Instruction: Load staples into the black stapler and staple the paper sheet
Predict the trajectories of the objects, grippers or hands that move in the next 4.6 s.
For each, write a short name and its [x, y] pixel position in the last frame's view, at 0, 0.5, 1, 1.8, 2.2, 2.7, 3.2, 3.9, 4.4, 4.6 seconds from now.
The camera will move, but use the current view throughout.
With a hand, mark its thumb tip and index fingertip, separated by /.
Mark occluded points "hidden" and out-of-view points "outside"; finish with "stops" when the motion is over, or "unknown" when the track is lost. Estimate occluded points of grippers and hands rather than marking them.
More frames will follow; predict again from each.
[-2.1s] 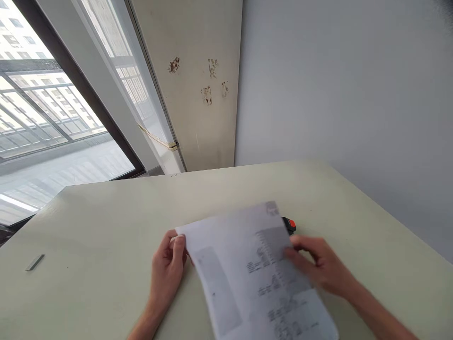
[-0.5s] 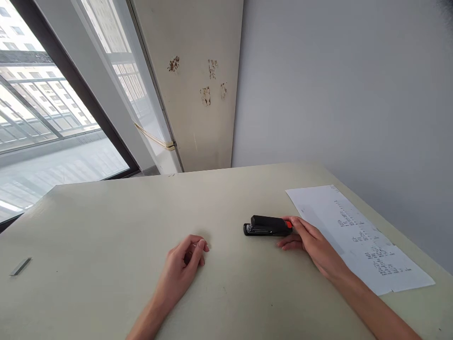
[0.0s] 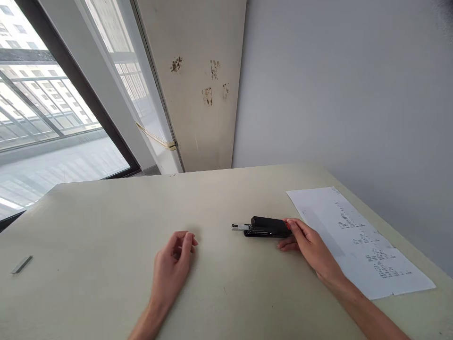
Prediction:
black stapler with orange button: [268, 228] [271, 230] [264, 243] [267, 211] [267, 224] [264, 230] [261, 227] stops
short strip of staples: hidden hidden hidden [229, 260] [229, 260] [230, 260] [235, 271] [294, 217] stops
left hand: [191, 234]/[194, 244] [189, 234]/[192, 239] [225, 224]/[252, 241] [226, 231]/[249, 244] [235, 237]/[248, 247] [231, 233]/[249, 245] [235, 236]/[261, 251] [244, 246]/[241, 262] [229, 238]/[225, 222] [233, 240]/[229, 222]
right hand: [290, 219]/[280, 222] [272, 237]/[273, 228] [266, 229]/[270, 240] [272, 207]/[264, 206] [270, 228]/[269, 221] [268, 233]/[266, 222] [240, 264]/[240, 269] [294, 219]/[298, 220] [277, 238]/[272, 225] [277, 235]/[272, 226]

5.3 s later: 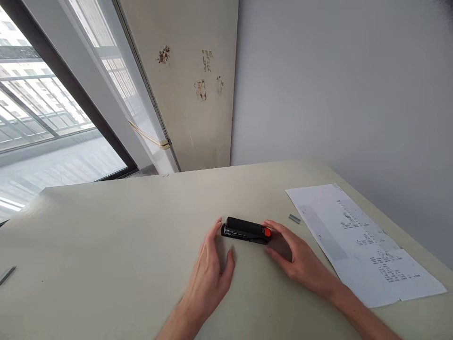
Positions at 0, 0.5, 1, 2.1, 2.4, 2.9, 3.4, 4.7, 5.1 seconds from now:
black stapler with orange button: [246, 231] [243, 230] [223, 217] [161, 195] [158, 201] stops
left hand: [232, 250]/[223, 222] [239, 239]/[236, 213] [225, 219]/[223, 211] [167, 200]/[164, 183] [209, 252]/[213, 228] [219, 263]/[227, 240] [216, 264]/[225, 244] [217, 266]/[225, 250] [217, 266]/[225, 253]
right hand: [269, 248]/[264, 224] [272, 246]/[261, 226] [271, 246]/[261, 226] [271, 245]/[260, 228] [270, 244]/[259, 229] [269, 245]/[258, 230] [270, 245]/[258, 236] [293, 220]/[293, 222] [292, 220]/[293, 222]

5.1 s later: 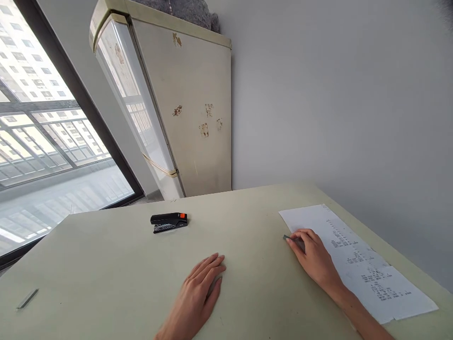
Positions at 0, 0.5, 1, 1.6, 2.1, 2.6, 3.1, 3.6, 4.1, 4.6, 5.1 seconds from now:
printed white paper sheet: [350, 258] [321, 266] [288, 279] [259, 290] [173, 316] [157, 318] stops
short strip of staples: [287, 238] [278, 237] [285, 233] [273, 241] [264, 250] [203, 229] [191, 234] stops
left hand: [221, 283]/[228, 271] [221, 282]/[229, 271] [221, 283]/[229, 274] [225, 299]/[232, 264] [133, 326]/[139, 289] [126, 322]/[133, 288] [127, 314]/[131, 286] [124, 316]/[129, 287] [228, 308]/[233, 311] [231, 300]/[234, 307] [232, 300]/[235, 306]
right hand: [289, 240]/[291, 241] [281, 240]/[277, 243] [288, 235]/[285, 239] [276, 243]/[273, 248] [267, 253]/[267, 255] [205, 229]/[206, 224] [192, 233]/[194, 234] [215, 247]/[214, 247] [245, 279]/[244, 285] [244, 281]/[242, 288] [243, 281]/[242, 288]

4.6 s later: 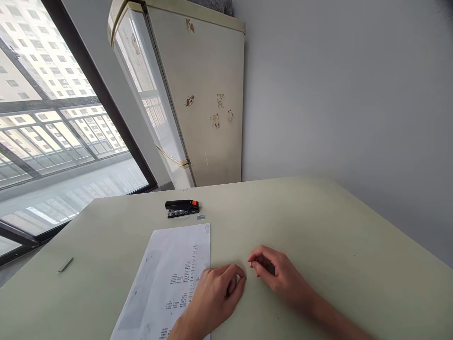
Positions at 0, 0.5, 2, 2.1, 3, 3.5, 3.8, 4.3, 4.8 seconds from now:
black stapler with orange button: [182, 208] [182, 208] [183, 207] [182, 207] [234, 218] [270, 256] [269, 260] stops
left hand: [240, 279]/[243, 286] [240, 279]/[243, 285] [184, 206]/[181, 202] [183, 206]/[180, 202] [233, 220]/[229, 215] [273, 258]/[268, 253] [268, 265]/[265, 250] [249, 271]/[249, 259] [248, 273]/[249, 261]
right hand: [253, 262]/[251, 269] [252, 262]/[251, 269] [253, 264]/[250, 270] [253, 264]/[250, 270] [276, 234]/[272, 233] [281, 229]/[276, 238] [277, 234]/[273, 244] [276, 236]/[276, 249] [282, 236]/[274, 239]

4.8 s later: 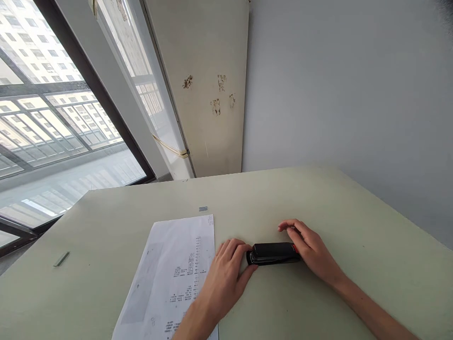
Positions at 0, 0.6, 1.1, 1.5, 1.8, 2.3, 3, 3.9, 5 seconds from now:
black stapler with orange button: [273, 253] [273, 252] [274, 253] [285, 246] stops
short strip of staples: [203, 209] [203, 209] [203, 209] [203, 209] [203, 209] [203, 209] [232, 216] [251, 243] [256, 252]
left hand: [254, 265]/[255, 253] [255, 264]/[256, 254] [251, 258]/[257, 258] [245, 255]/[250, 255] [247, 256]/[249, 240] [202, 208]/[200, 205] [231, 218]/[231, 214] [246, 246]/[250, 244] [252, 254]/[256, 250]
right hand: [289, 228]/[280, 231] [290, 227]/[282, 233] [272, 260]/[273, 252] [282, 252]/[285, 247] [284, 247]/[284, 242] [289, 229]/[286, 240] [288, 232]/[287, 244] stops

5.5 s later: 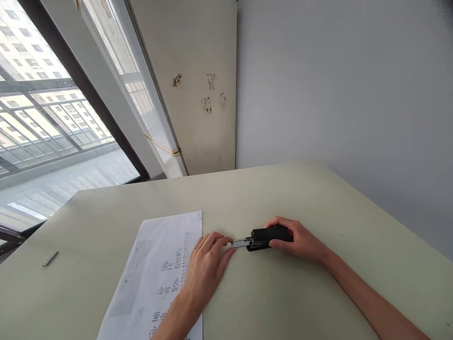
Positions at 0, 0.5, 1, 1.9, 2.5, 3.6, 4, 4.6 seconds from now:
black stapler with orange button: [270, 237] [269, 241] [266, 248] [265, 266] [265, 267] [264, 253] stops
printed white paper sheet: [161, 270] [161, 270] [161, 270] [161, 270] [161, 270] [160, 291] [161, 285] [200, 313]
left hand: [233, 248]/[234, 243] [240, 252]/[239, 251] [246, 262]/[243, 262] [257, 282]/[244, 275] [256, 280]/[243, 275] [201, 232]/[199, 227] [169, 231]/[158, 220] [203, 257]/[189, 235]
right hand: [267, 241]/[267, 235] [265, 248]/[266, 240] [265, 256]/[264, 246] [266, 280]/[264, 264] [264, 280]/[262, 264] [261, 261]/[263, 250] [259, 258]/[261, 246] [259, 258]/[260, 246]

